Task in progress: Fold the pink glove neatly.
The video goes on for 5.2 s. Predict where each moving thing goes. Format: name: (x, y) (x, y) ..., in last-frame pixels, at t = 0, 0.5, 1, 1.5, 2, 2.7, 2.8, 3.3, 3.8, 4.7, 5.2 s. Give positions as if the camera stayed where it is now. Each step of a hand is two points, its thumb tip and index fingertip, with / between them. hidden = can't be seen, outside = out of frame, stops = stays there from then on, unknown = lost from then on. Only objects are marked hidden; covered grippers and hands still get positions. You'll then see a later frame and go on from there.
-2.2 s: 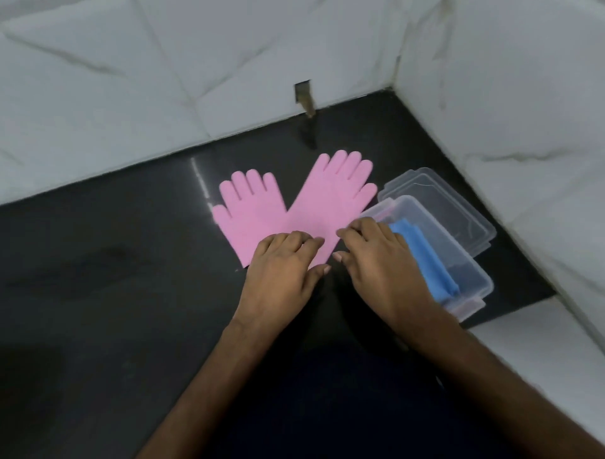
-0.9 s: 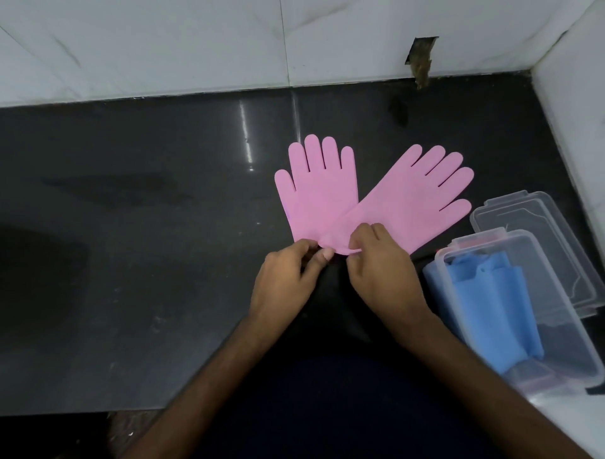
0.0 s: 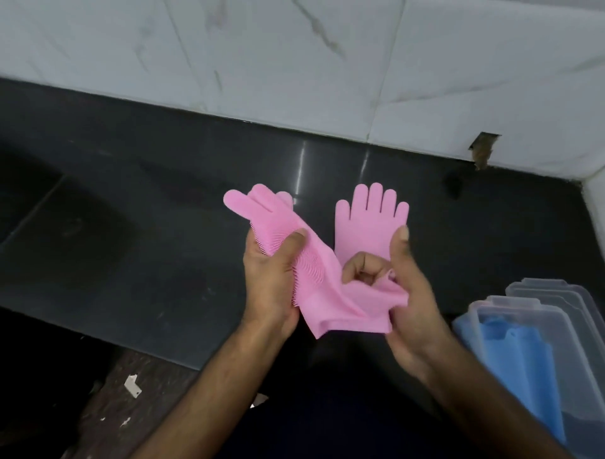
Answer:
pink rubber glove: (314, 270) (257, 267) (255, 247) (271, 248) (275, 229) stops
pink rubber glove: (369, 229) (369, 229) (369, 229) (369, 229) (369, 229) (307, 210) (297, 212) (295, 250) (384, 225) (341, 293) (337, 286)
left hand: (303, 236)/(282, 202) (235, 213)/(247, 216) (259, 215)/(240, 182) (270, 257)/(259, 235) (313, 254)/(314, 235) (291, 218)/(289, 208) (262, 209)/(267, 205) (274, 235)/(278, 220) (383, 187)/(393, 182) (371, 249)/(375, 241) (295, 219)/(307, 240)
right hand: (398, 226)/(346, 280) (258, 281)/(268, 280) (267, 246)/(275, 230) (292, 281)/(305, 248) (321, 261)/(337, 246) (336, 196)/(330, 185) (322, 198)/(318, 184) (324, 236)/(315, 222) (379, 255)/(350, 271) (354, 249)/(362, 196) (360, 253)/(351, 242)

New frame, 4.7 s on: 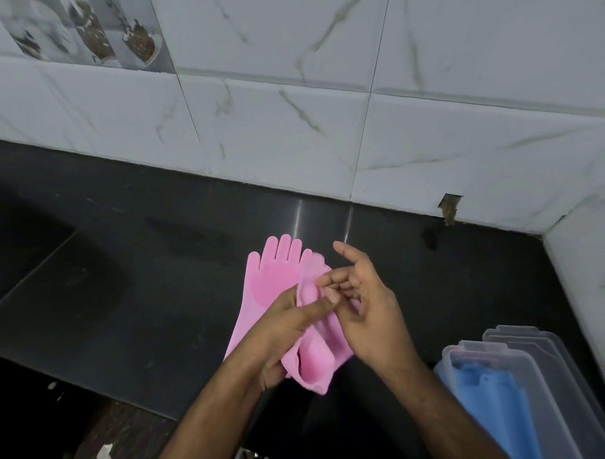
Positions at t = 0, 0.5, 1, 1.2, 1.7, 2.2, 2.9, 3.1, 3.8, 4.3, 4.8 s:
pink rubber glove: (320, 336) (317, 327) (287, 316) (271, 307) (267, 297) (266, 293) (268, 288) (267, 291) (265, 290) (261, 302) (262, 304)
left hand: (341, 294)/(346, 287) (279, 269)/(289, 287) (261, 259)/(259, 276) (263, 286)/(266, 274) (255, 276)/(259, 272) (258, 276)/(260, 265) (255, 268)/(252, 248) (255, 271)/(248, 249) (251, 262)/(240, 258) (238, 326)/(229, 313) (242, 343)/(242, 322)
right hand: (329, 294)/(332, 249) (336, 299)/(329, 289) (296, 308)/(300, 278) (293, 300)/(299, 271) (297, 290)/(299, 288) (296, 291)/(301, 289) (295, 286)/(302, 278) (302, 285)/(302, 276) (293, 295)/(306, 288) (289, 340)/(300, 323) (298, 346)/(288, 341)

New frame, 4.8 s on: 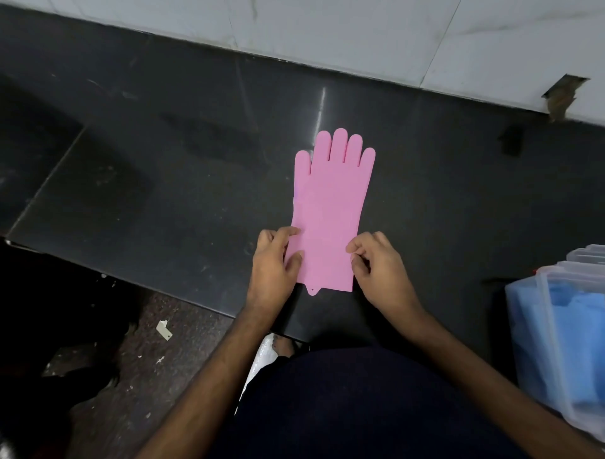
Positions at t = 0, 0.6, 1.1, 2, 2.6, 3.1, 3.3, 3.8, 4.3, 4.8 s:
pink rubber glove: hidden hidden hidden (337, 264) (357, 263) (359, 255) (353, 249) (348, 250) (346, 251) (360, 227)
pink rubber glove: (328, 213) (327, 214) (328, 213) (347, 218) (346, 219) (324, 224) (314, 225) (312, 228) (309, 229) (326, 199)
left hand: (298, 253)/(297, 231) (300, 255)/(294, 246) (288, 263)/(295, 258) (331, 278)/(326, 262) (341, 265)/(335, 288) (340, 254)/(336, 269) (333, 257)/(329, 269) (323, 250)/(314, 272) (323, 253)/(316, 272) (335, 221)/(315, 227)
right hand: (360, 258)/(350, 252) (353, 295)/(345, 283) (352, 277)/(352, 275) (382, 234)/(375, 238) (399, 227)/(384, 238) (385, 251)/(391, 255) (387, 237)/(391, 242) (380, 226)/(390, 237) (358, 229)/(369, 241) (368, 203)/(385, 193)

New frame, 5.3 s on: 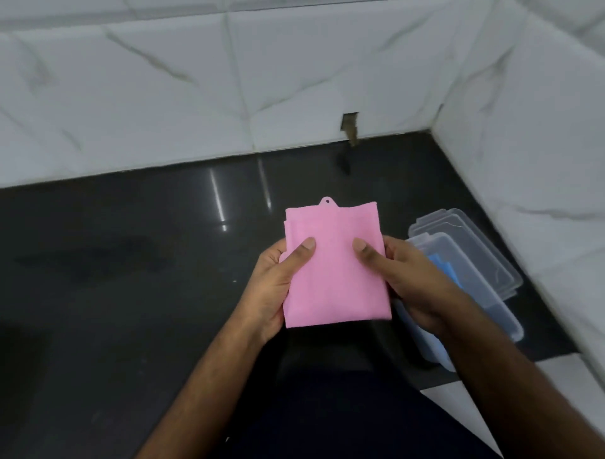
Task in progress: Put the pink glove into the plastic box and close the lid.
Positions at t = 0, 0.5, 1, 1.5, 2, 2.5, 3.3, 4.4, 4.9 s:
pink rubber glove: (335, 265) (473, 266) (460, 297) (453, 296) (458, 291) (443, 296) (442, 293) (428, 294) (423, 295)
left hand: (310, 243)/(318, 243) (455, 265)/(455, 255) (437, 269)/(431, 258) (430, 272)/(433, 261) (459, 243)/(452, 254) (425, 260)/(443, 239) (411, 254)/(420, 226) (427, 298)/(419, 273) (414, 298)/(409, 257)
right hand: (357, 240)/(348, 244) (514, 231)/(508, 234) (488, 246)/(486, 271) (485, 248)/(485, 272) (491, 250)/(488, 249) (470, 260)/(467, 257) (485, 279)/(477, 270) (434, 294)/(440, 258) (447, 293)/(442, 270)

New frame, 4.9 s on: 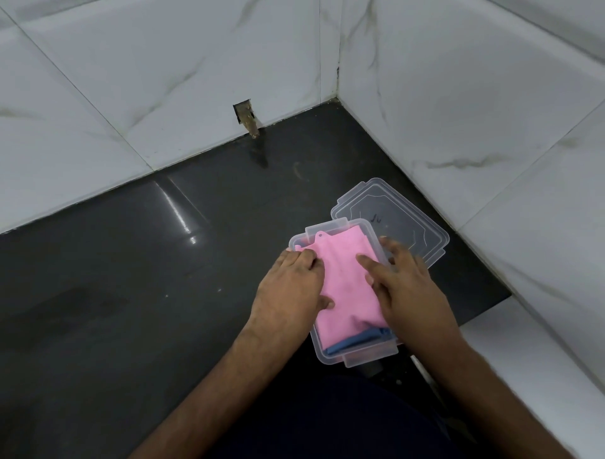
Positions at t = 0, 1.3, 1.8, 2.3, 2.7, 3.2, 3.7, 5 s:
pink rubber glove: (344, 286) (352, 286) (343, 283) (338, 281) (335, 276) (301, 255) (286, 222) (286, 222)
clear plastic box: (344, 293) (344, 293) (339, 290) (333, 294) (315, 311) (269, 288) (263, 249) (335, 206)
clear plastic lid: (392, 227) (392, 227) (392, 227) (392, 227) (392, 227) (392, 227) (392, 227) (376, 195)
left hand: (334, 293)/(324, 250) (338, 298)/(332, 249) (312, 300)/(316, 249) (324, 295)/(321, 252) (346, 347)/(338, 305) (287, 321)/(296, 282) (276, 283)/(284, 253) (335, 256)/(323, 221)
right hand: (364, 279)/(359, 253) (375, 319)/(354, 254) (365, 320)/(350, 245) (355, 295)/(357, 239) (364, 307)/(373, 260) (333, 269)/(333, 230) (325, 245)/(318, 228) (358, 228)/(371, 231)

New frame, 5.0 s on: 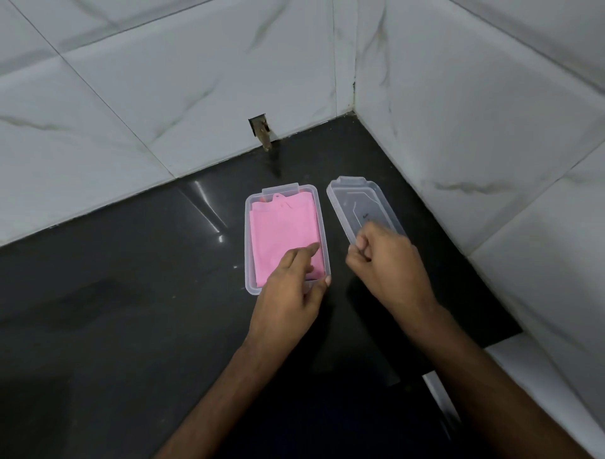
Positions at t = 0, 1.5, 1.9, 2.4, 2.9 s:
pink rubber glove: (284, 235) (285, 238) (286, 240) (319, 232) (379, 206)
clear plastic box: (286, 240) (286, 244) (286, 245) (318, 238) (382, 218)
clear plastic lid: (367, 218) (290, 238) (292, 240) (324, 231) (383, 211)
left hand: (325, 275)/(317, 240) (252, 234)/(245, 230) (252, 237)/(250, 255) (291, 235)/(294, 238) (351, 223)/(358, 224)
right hand: (353, 248)/(364, 253) (316, 235)/(327, 219) (319, 243)/(327, 223) (348, 234)/(355, 202) (368, 266)/(375, 224)

